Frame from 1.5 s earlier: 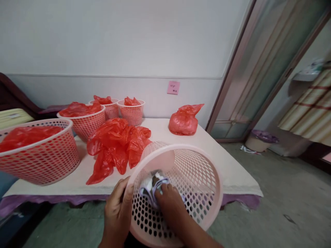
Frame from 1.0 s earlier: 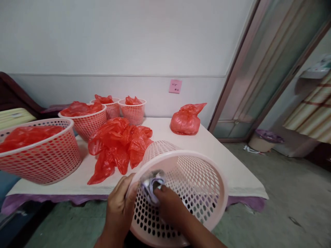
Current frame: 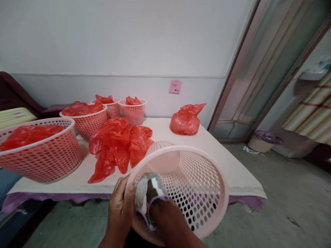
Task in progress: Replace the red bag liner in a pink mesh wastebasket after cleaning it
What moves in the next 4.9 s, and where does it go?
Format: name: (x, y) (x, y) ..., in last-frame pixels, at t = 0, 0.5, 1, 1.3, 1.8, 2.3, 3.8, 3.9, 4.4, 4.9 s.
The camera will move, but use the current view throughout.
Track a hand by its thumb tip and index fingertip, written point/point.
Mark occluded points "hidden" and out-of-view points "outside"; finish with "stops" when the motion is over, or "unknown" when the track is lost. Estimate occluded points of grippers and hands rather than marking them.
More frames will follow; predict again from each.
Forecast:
empty pink mesh wastebasket: (176, 187) (181, 190) (178, 183) (178, 178) (181, 192) (182, 189) (185, 190) (183, 188) (186, 182) (189, 195)
striped cleaning cloth with purple trim: (149, 196) (158, 186) (157, 206) (154, 197) (158, 184) (156, 195) (164, 184) (158, 199) (159, 199) (167, 192)
left hand: (132, 183)/(136, 175) (143, 192)/(147, 181) (141, 166)/(144, 165) (140, 175)/(141, 169) (138, 191)/(143, 182) (139, 184)/(144, 177) (147, 187)/(151, 178) (145, 179)/(148, 171) (147, 172)/(149, 168) (147, 187)/(151, 177)
right hand: (152, 213)/(146, 207) (164, 190)/(158, 180) (159, 229)/(154, 220) (152, 227)/(149, 205) (166, 192)/(159, 187) (167, 214)/(156, 204) (173, 196)/(166, 186) (165, 219)/(157, 210) (156, 228)/(153, 205) (175, 205)/(168, 199)

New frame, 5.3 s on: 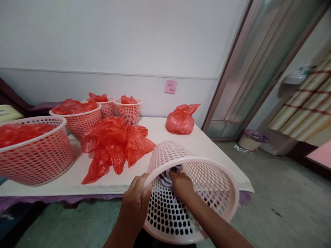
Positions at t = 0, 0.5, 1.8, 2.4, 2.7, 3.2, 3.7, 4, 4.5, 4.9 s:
empty pink mesh wastebasket: (185, 189) (183, 183) (188, 191) (183, 181) (182, 177) (179, 184) (180, 181) (179, 179) (181, 178) (182, 182)
striped cleaning cloth with purple trim: (169, 175) (159, 211) (167, 186) (169, 203) (162, 197) (170, 176) (165, 189) (162, 198) (160, 193) (184, 175)
left hand: (148, 185)/(153, 176) (146, 170)/(149, 165) (154, 181)/(156, 171) (158, 161)/(157, 160) (151, 170)/(151, 162) (157, 177)/(159, 165) (156, 169)/(157, 159) (155, 162)/(156, 156) (149, 172)/(151, 162) (156, 174)/(157, 163)
right hand: (176, 181)/(171, 178) (168, 228)/(163, 222) (174, 201)/(166, 191) (175, 226)/(168, 213) (161, 229)/(152, 205) (178, 179)/(173, 175) unknown

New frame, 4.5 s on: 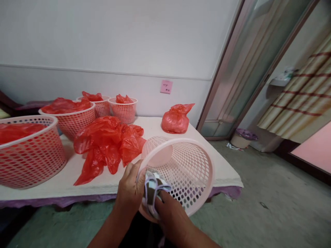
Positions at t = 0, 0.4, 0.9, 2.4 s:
empty pink mesh wastebasket: (174, 175) (174, 179) (177, 178) (144, 174)
striped cleaning cloth with purple trim: (154, 191) (177, 172) (162, 173) (197, 177)
left hand: (143, 170)/(144, 160) (149, 172)/(150, 162) (152, 178)/(154, 166) (119, 189)/(117, 183)
right hand: (153, 209)/(145, 194) (193, 175)/(187, 171) (169, 174)/(167, 170) (173, 186)/(182, 178)

